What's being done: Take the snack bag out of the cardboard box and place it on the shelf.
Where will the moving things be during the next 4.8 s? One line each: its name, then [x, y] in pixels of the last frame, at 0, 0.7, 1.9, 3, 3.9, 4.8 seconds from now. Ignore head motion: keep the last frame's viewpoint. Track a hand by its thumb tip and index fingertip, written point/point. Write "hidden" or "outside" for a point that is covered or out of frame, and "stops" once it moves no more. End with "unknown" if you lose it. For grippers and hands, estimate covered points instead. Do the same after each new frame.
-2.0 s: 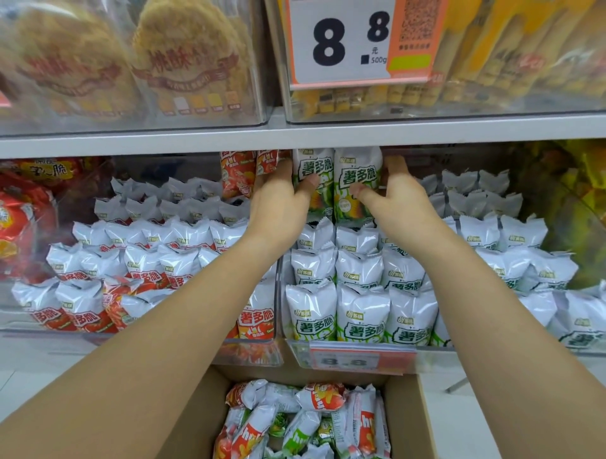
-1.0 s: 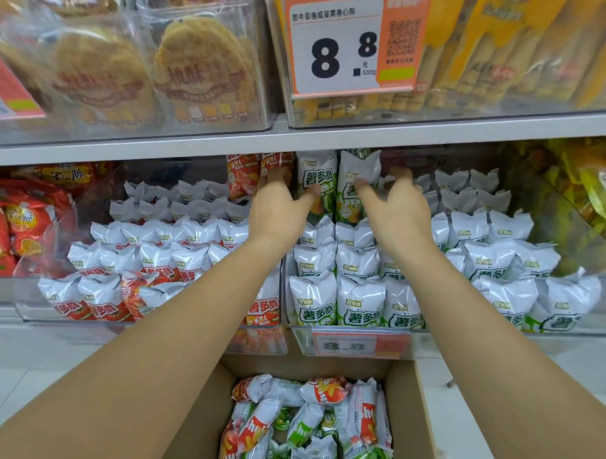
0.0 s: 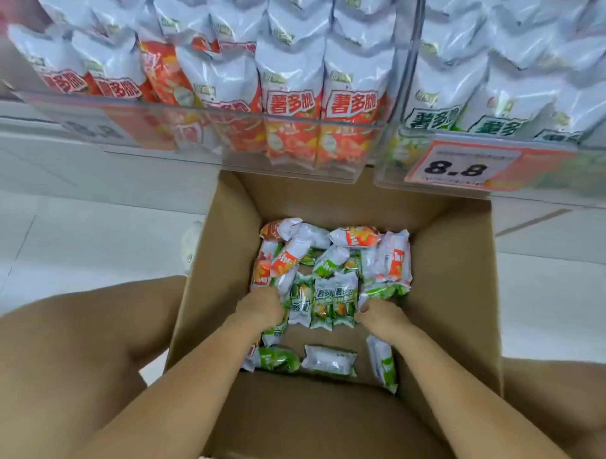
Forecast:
green and white snack bag: [276, 326] [270, 304] [376, 257] outside outside outside
green and white snack bag: [346, 298] [341, 297] [458, 206] outside outside outside
left hand: [275, 305]/[276, 306] [292, 312]/[276, 294] [314, 322]/[328, 206] outside outside outside
right hand: [357, 313]/[369, 318] [328, 297]/[350, 295] [441, 215]/[432, 201] outside outside outside

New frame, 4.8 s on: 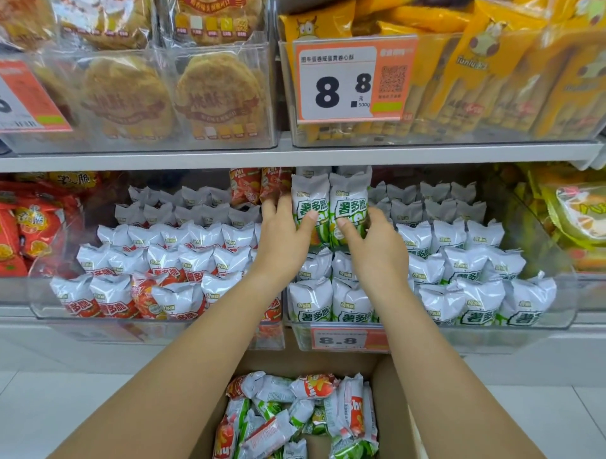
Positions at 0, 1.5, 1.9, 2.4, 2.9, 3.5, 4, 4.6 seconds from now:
green and white snack bag: outside outside outside outside outside outside [215, 431] [232, 413]
green and white snack bag: hidden outside outside outside outside [307, 458] [362, 427] outside
left hand: [311, 208]/[299, 198] outside outside outside outside outside [224, 451]/[212, 388] [207, 373]/[259, 373]
right hand: [343, 214]/[359, 214] outside outside outside outside outside/[308, 429] [367, 391]/[353, 391] [349, 430]/[335, 388]

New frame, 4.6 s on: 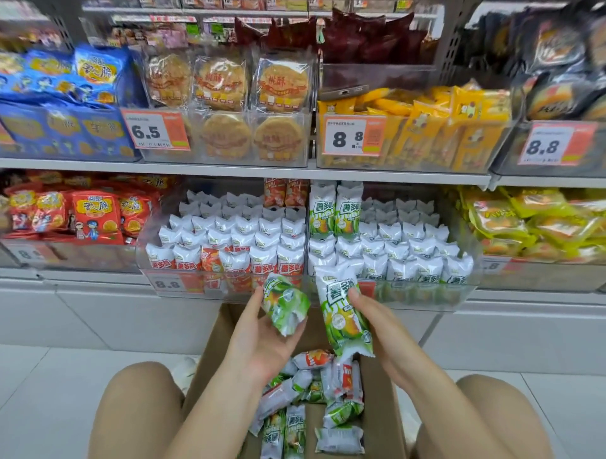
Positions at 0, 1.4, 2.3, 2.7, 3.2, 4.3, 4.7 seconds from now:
green and white snack bag: [284, 303] [322, 220] [323, 226] stops
green and white snack bag: [343, 314] [349, 222] stops
red and white snack bag: [276, 397] [276, 397] [276, 397] [276, 397] [276, 397] [278, 373] [285, 368]
red and white snack bag: [345, 377] [345, 377] [345, 377] [345, 377] [345, 377] [313, 374] [312, 363]
left hand: [269, 286]/[294, 295] [330, 222]/[320, 218] [309, 207]/[299, 201] [271, 342]/[276, 344] [252, 412]/[248, 402] [275, 375]/[291, 373] [274, 354]/[294, 359]
right hand: [348, 292]/[340, 290] [344, 227]/[356, 219] [362, 224]/[363, 218] [307, 384]/[311, 373] [342, 423]/[326, 403] [316, 378]/[310, 370] [299, 354]/[298, 355]

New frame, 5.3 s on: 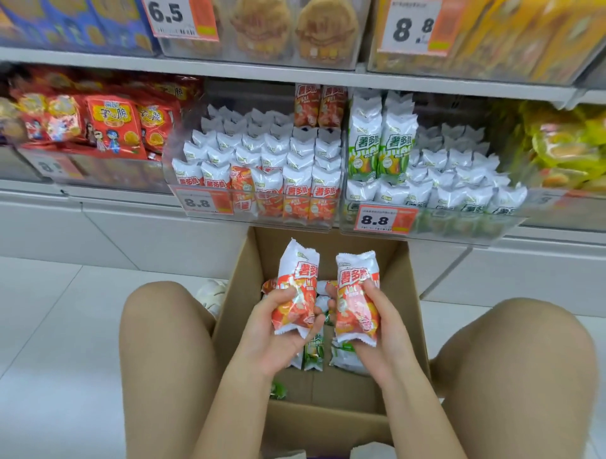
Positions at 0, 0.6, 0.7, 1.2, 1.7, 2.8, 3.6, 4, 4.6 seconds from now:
red and white snack bag: [295, 288] [309, 264] [303, 243] [270, 132] [298, 111] [303, 109] stops
red and white snack bag: [357, 296] [347, 274] [342, 253] [319, 141] [332, 110] [333, 113] stops
left hand: [305, 293]/[314, 289] [332, 259]/[329, 255] [319, 238]/[324, 233] [275, 117]/[279, 137] [301, 104]/[296, 110] [301, 119]/[288, 101] [297, 122]/[292, 112] [304, 124]/[290, 123] [293, 126]/[293, 126]
right hand: [361, 284]/[340, 279] [340, 257]/[332, 252] [333, 242]/[326, 237] [314, 121]/[316, 118] [323, 105]/[340, 98] [317, 148]/[325, 107] [308, 141]/[324, 124] [304, 150]/[325, 127] [303, 165]/[304, 155]

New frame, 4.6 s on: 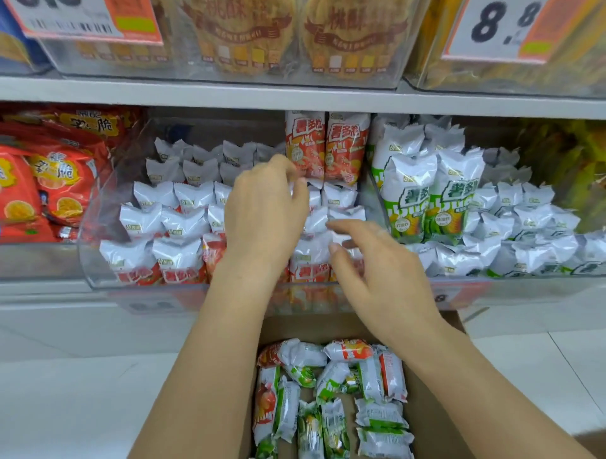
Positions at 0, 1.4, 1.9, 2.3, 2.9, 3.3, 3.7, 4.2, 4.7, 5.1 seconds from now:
red and white snack bag: hidden outside [307, 391] [333, 369] [301, 248] [284, 152] [309, 165] stops
red and white snack bag: [348, 350] [341, 350] [347, 379] [369, 368] [403, 265] [376, 149] [354, 165] [346, 165] [348, 164] [351, 162]
left hand: [300, 172]/[296, 167] outside [312, 392]/[306, 398] [345, 387]/[347, 369] [337, 251]/[308, 227] [302, 164]/[274, 139] [319, 171]/[307, 147] [316, 165]/[302, 149] [315, 170]/[294, 162] [312, 162]/[298, 146]
right hand: [329, 239]/[323, 217] [360, 366]/[347, 334] [337, 402]/[350, 391] [346, 393]/[353, 373] [368, 275]/[385, 219] [357, 171]/[377, 124] [347, 172]/[360, 135] [354, 176]/[365, 139] [351, 185]/[360, 152] [352, 191]/[356, 155]

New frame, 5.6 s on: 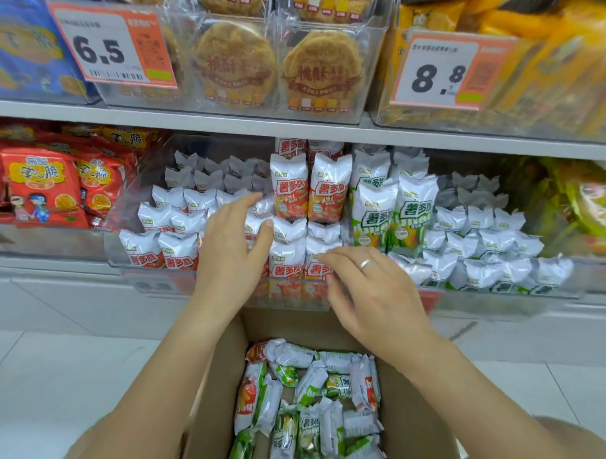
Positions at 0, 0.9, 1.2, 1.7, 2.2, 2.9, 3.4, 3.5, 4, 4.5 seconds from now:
green and white snack bag: [309, 432] [309, 432] [307, 430] [320, 429] [309, 440] [315, 402] [335, 394] [353, 391] [409, 377] [491, 269]
green and white snack bag: [331, 428] [331, 428] [328, 425] outside outside [351, 404] [418, 387] [417, 376] [470, 374] [550, 285]
left hand: [269, 218]/[260, 193] [291, 431]/[286, 426] [305, 434]/[300, 433] [315, 441]/[315, 450] [320, 438]/[318, 451] [312, 393]/[330, 389] [326, 387]/[358, 368] [343, 384]/[371, 363] [420, 370]/[427, 357] [504, 273]/[489, 263]
right hand: [335, 271]/[325, 253] [335, 429]/[342, 425] [321, 434]/[331, 421] [322, 452]/[325, 441] [325, 434]/[320, 444] [345, 390]/[343, 390] [425, 353]/[380, 362] [430, 350]/[391, 337] [463, 356]/[429, 331] [525, 273]/[512, 256]

